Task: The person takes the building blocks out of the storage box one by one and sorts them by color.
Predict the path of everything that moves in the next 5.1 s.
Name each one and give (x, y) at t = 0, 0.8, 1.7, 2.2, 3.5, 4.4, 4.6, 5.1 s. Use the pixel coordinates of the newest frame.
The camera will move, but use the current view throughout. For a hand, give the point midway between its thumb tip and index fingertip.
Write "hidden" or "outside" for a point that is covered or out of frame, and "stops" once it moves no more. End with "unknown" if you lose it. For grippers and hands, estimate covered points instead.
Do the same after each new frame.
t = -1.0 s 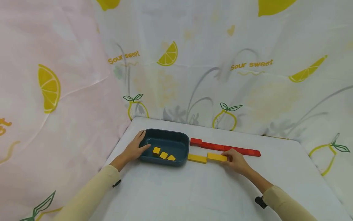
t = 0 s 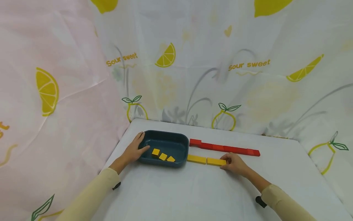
right hand: (217, 164) (216, 164) (215, 161) (179, 149) (149, 154) (151, 155) (151, 155) (152, 148)

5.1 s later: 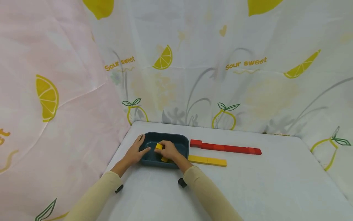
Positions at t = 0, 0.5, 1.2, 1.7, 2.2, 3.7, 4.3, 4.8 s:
yellow cube block: (159, 147) (158, 148) (161, 144) (181, 146) (220, 150) (230, 161) stops
right hand: (152, 149) (152, 150) (155, 147) (176, 148) (214, 152) (225, 163) stops

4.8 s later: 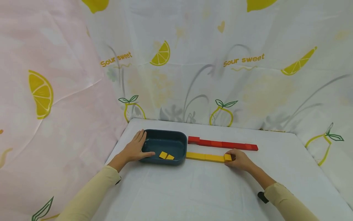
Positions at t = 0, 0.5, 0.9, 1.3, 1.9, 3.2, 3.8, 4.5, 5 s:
yellow cube block: (163, 155) (163, 155) (163, 155) (163, 155) (163, 155) (162, 149) (165, 141) (197, 143) (218, 147)
right hand: (222, 160) (222, 160) (223, 152) (189, 143) (158, 153) (157, 151) (160, 144) (193, 145) (214, 148)

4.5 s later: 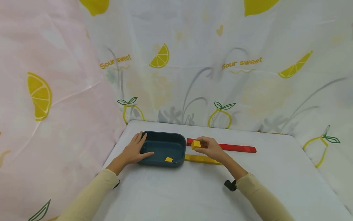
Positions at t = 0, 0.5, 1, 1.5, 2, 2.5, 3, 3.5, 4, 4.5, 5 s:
yellow cube block: (196, 145) (217, 149) (234, 153) (234, 160) stops
right hand: (191, 146) (213, 150) (229, 154) (229, 162) (228, 162) (227, 162) (226, 162) (229, 154) (196, 152) (161, 157) (165, 158)

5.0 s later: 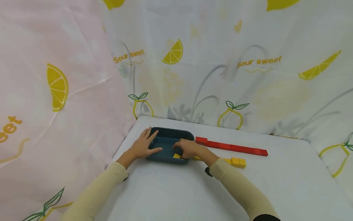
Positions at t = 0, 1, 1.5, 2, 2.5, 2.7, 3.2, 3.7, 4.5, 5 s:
yellow triangular block: (176, 156) (173, 150) (175, 146) (177, 142) (182, 142) (187, 145) (213, 144) (234, 148) (255, 158) (253, 165)
right hand: (174, 155) (170, 153) (170, 148) (172, 145) (176, 145) (182, 147) (208, 146) (229, 149) (250, 160) (248, 167)

